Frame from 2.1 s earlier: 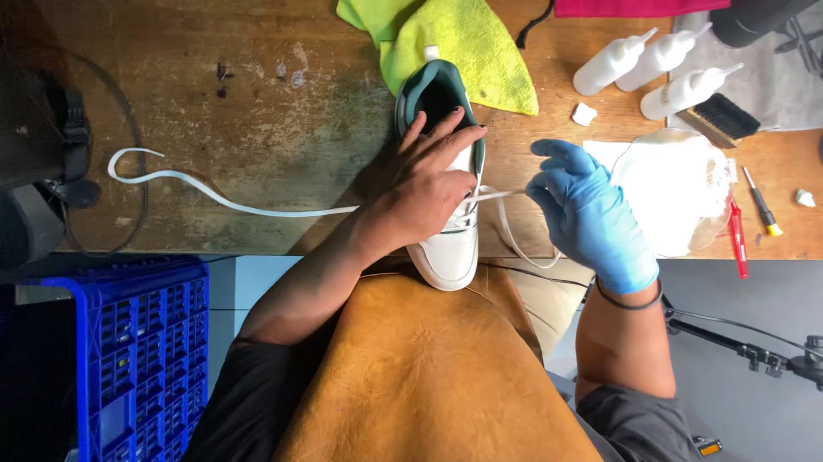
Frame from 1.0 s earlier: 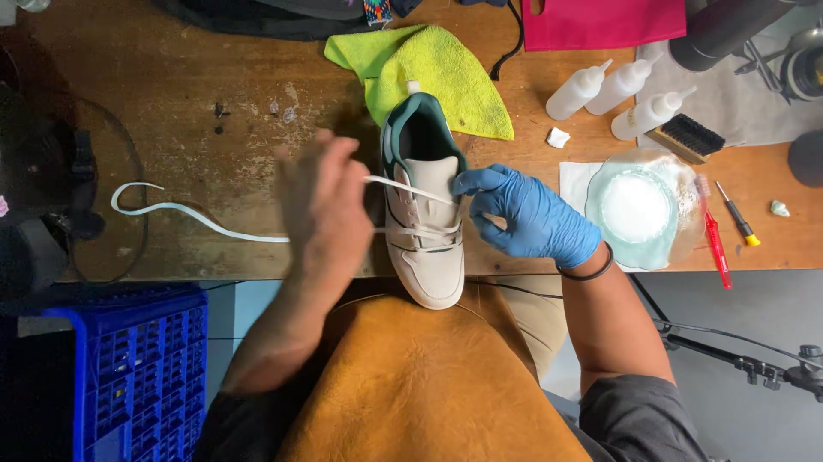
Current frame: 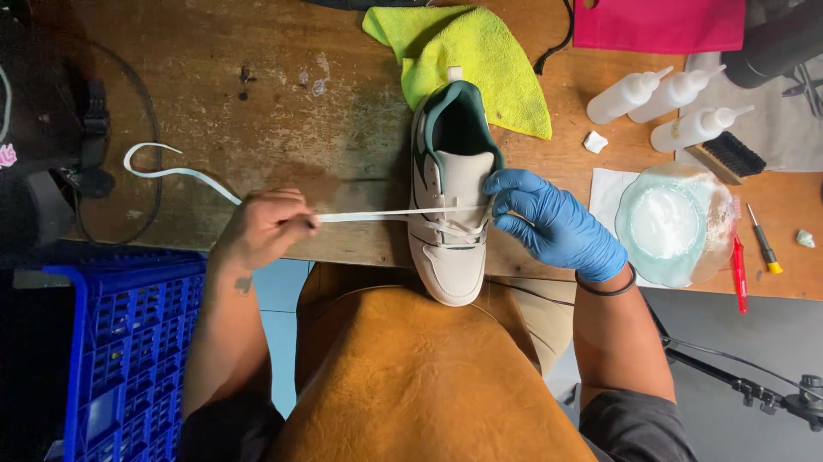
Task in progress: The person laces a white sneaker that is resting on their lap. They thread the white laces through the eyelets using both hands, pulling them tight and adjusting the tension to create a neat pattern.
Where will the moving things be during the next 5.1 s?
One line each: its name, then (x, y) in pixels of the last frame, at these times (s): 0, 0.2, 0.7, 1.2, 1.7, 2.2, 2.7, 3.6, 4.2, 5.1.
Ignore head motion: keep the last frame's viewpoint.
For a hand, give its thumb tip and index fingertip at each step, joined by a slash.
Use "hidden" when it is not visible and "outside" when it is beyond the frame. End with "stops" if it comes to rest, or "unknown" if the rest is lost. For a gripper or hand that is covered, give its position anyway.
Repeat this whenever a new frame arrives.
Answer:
white shoelace: (379, 214) (364, 200) (386, 211) (418, 218) (407, 217) (430, 257) (455, 233) (452, 232) (458, 226) (380, 203)
left hand: (323, 224)/(309, 237) (172, 186)/(216, 215) (367, 201)/(351, 173) (354, 186)/(362, 218) (398, 171)/(393, 195) (285, 190)/(315, 212) (456, 181)/(460, 149) (474, 168)/(486, 156) (453, 206)/(447, 207) (229, 143)/(234, 138)
right hand: (492, 219)/(495, 220) (487, 217)/(491, 218) (500, 211)/(485, 203) (496, 207)/(485, 202) (501, 208)/(481, 205) (616, 353)/(617, 343) (725, 396)/(772, 419) (492, 211)/(495, 207) (487, 213)/(491, 210) (504, 198)/(498, 179)

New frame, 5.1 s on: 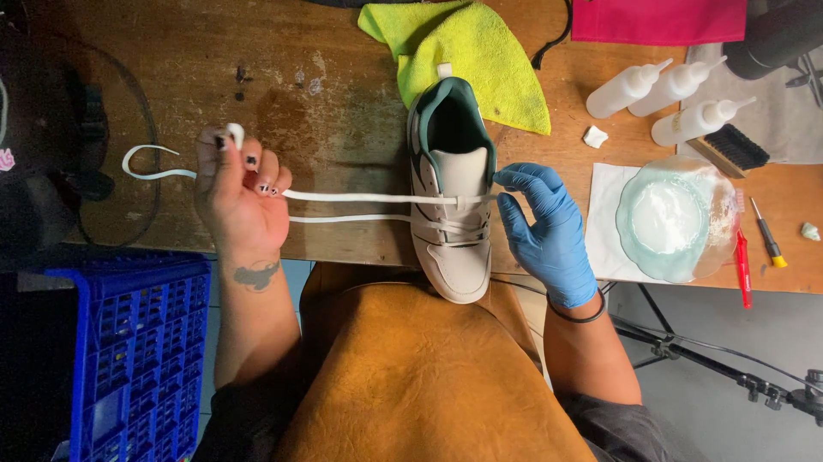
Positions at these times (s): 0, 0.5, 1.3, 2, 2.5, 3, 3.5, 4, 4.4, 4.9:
white shoelace: (379, 199) (423, 207) (410, 198) (452, 201) (464, 210) (441, 203) (459, 205) (430, 207) (461, 206) (466, 209)
left hand: (227, 140)/(232, 135) (414, 205)/(420, 207) (426, 198)/(409, 195) (430, 193)/(435, 172) (453, 208)/(439, 206) (411, 192)/(412, 196) (444, 200)/(448, 198) (374, 201)/(385, 203) (447, 200)/(441, 203) (446, 212)/(444, 223)
right hand: (504, 191)/(498, 172) (469, 186)/(456, 182) (455, 193)/(448, 181) (694, 128)/(670, 126) (655, 148)/(659, 146) (665, 146)/(666, 137) (656, 142)/(655, 133) (650, 144)/(651, 139) (643, 147)/(643, 146) (650, 142)/(646, 143)

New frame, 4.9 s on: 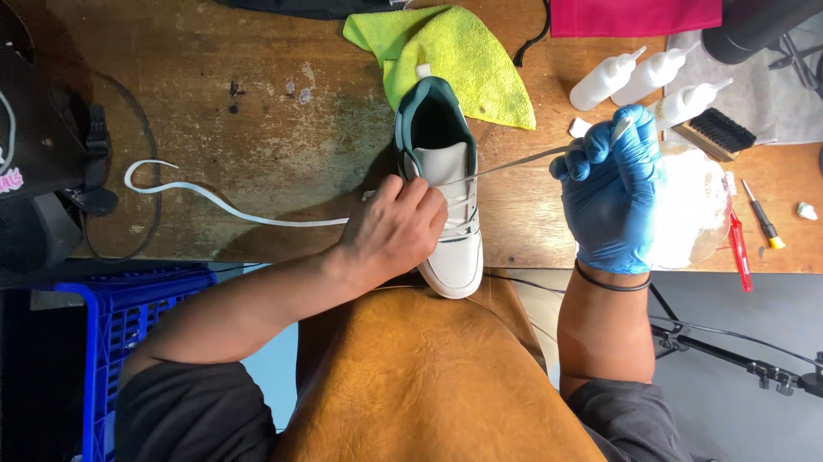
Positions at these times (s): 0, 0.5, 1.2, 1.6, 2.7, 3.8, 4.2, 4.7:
white shoelace: (450, 199) (446, 199) (435, 197) (414, 195) (431, 213) (437, 197) (441, 193) (455, 190)
left hand: (431, 203)/(431, 215) (433, 211)/(424, 207) (422, 197)/(420, 192) (393, 181)/(400, 183) (417, 192)/(411, 198) (435, 211)/(431, 159) (434, 209)/(435, 154) (453, 185)/(445, 182)
right hand: (622, 122)/(619, 123) (625, 130)/(623, 129) (612, 126)/(611, 132) (607, 125)/(604, 132) (462, 187)/(466, 182) (628, 244)/(631, 247) (655, 169)/(661, 207) (551, 220)/(563, 187)

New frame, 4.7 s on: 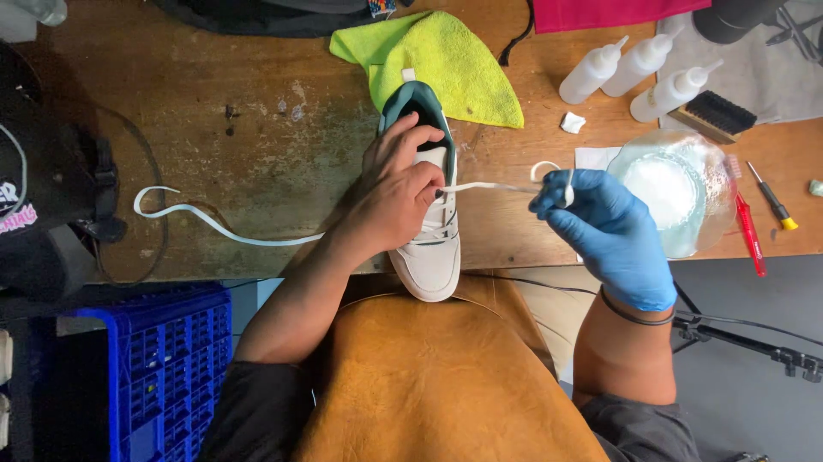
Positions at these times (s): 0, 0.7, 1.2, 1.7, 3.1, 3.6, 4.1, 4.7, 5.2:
white sneaker with green lining: (422, 193) (423, 196) (426, 195) (421, 195) (410, 187) (404, 185) (401, 186) (401, 193) (451, 190)
white shoelace: (444, 193) (431, 209) (427, 210) (424, 209) (385, 176) (364, 177) (362, 179) (386, 208) (434, 200)
left hand: (442, 188)/(434, 186) (437, 172)/(439, 164) (433, 169)/(436, 179) (433, 178)/(439, 172) (353, 177)/(352, 184) (176, 175)/(174, 172) (152, 186)/(148, 181) (380, 196)/(366, 178) (423, 192)/(415, 201)
right hand: (541, 216)/(550, 182) (483, 185)/(484, 182) (478, 180)/(480, 187) (459, 178)/(461, 173) (453, 184)/(457, 182) (447, 182)/(434, 175) (452, 172)/(430, 160) (450, 167)/(428, 165) (497, 156)/(484, 174)

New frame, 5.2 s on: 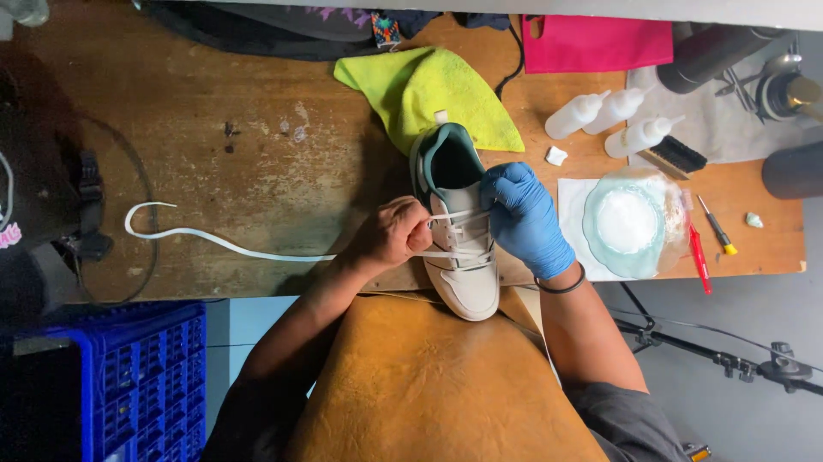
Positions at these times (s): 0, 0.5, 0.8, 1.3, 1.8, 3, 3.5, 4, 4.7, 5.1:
white shoelace: (437, 228) (449, 222) (480, 236) (467, 238) (464, 238) (444, 251) (442, 249) (441, 247) (422, 226) (402, 231)
left hand: (428, 220)/(419, 229) (439, 221)/(427, 232) (477, 261)/(479, 260) (449, 201)/(434, 207) (435, 198)/(409, 216) (427, 200)/(423, 218) (430, 203)/(427, 215) (433, 207)/(437, 214) (347, 181)/(357, 186) (231, 182)/(234, 196)
right hand: (497, 192)/(488, 209) (504, 193)/(494, 196) (463, 254)/(452, 202) (572, 237)/(559, 223) (687, 283)/(686, 291) (453, 204)/(454, 201) (452, 196)/(450, 195) (450, 193)/(447, 189) (486, 174)/(472, 176) (479, 178)/(470, 179)

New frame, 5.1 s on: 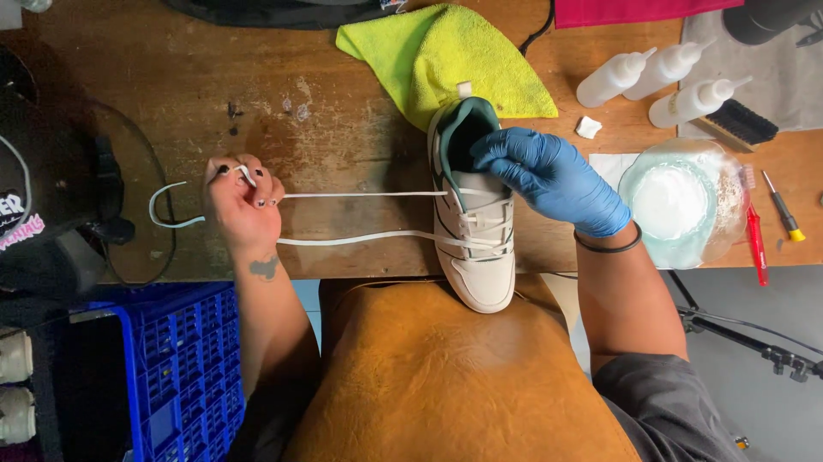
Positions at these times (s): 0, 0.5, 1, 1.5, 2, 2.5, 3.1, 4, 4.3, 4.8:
white sneaker with green lining: (472, 205) (473, 205) (473, 206) (469, 184) (465, 183) (467, 182) (472, 180) stops
white shoelace: (411, 214) (417, 214) (449, 232) (441, 210) (430, 211) (416, 202) (401, 203) (383, 245) (429, 229) (444, 218)
left hand: (231, 168)/(236, 181) (378, 176)/(376, 177) (455, 191)/(442, 202) (453, 163)/(464, 174) (393, 202)/(410, 188) (376, 191)/(384, 173) (393, 238)/(404, 220) (344, 206)/(339, 180) (421, 243)/(423, 238) (427, 214)/(427, 211)
right hand: (490, 159)/(480, 161) (473, 179)/(469, 172) (483, 173)/(476, 167) (494, 156)/(487, 152) (491, 158)/(482, 146) (494, 158)/(485, 144) (407, 259)/(415, 196) (453, 270)/(440, 244) (443, 257)/(433, 245) (487, 203)/(518, 159)

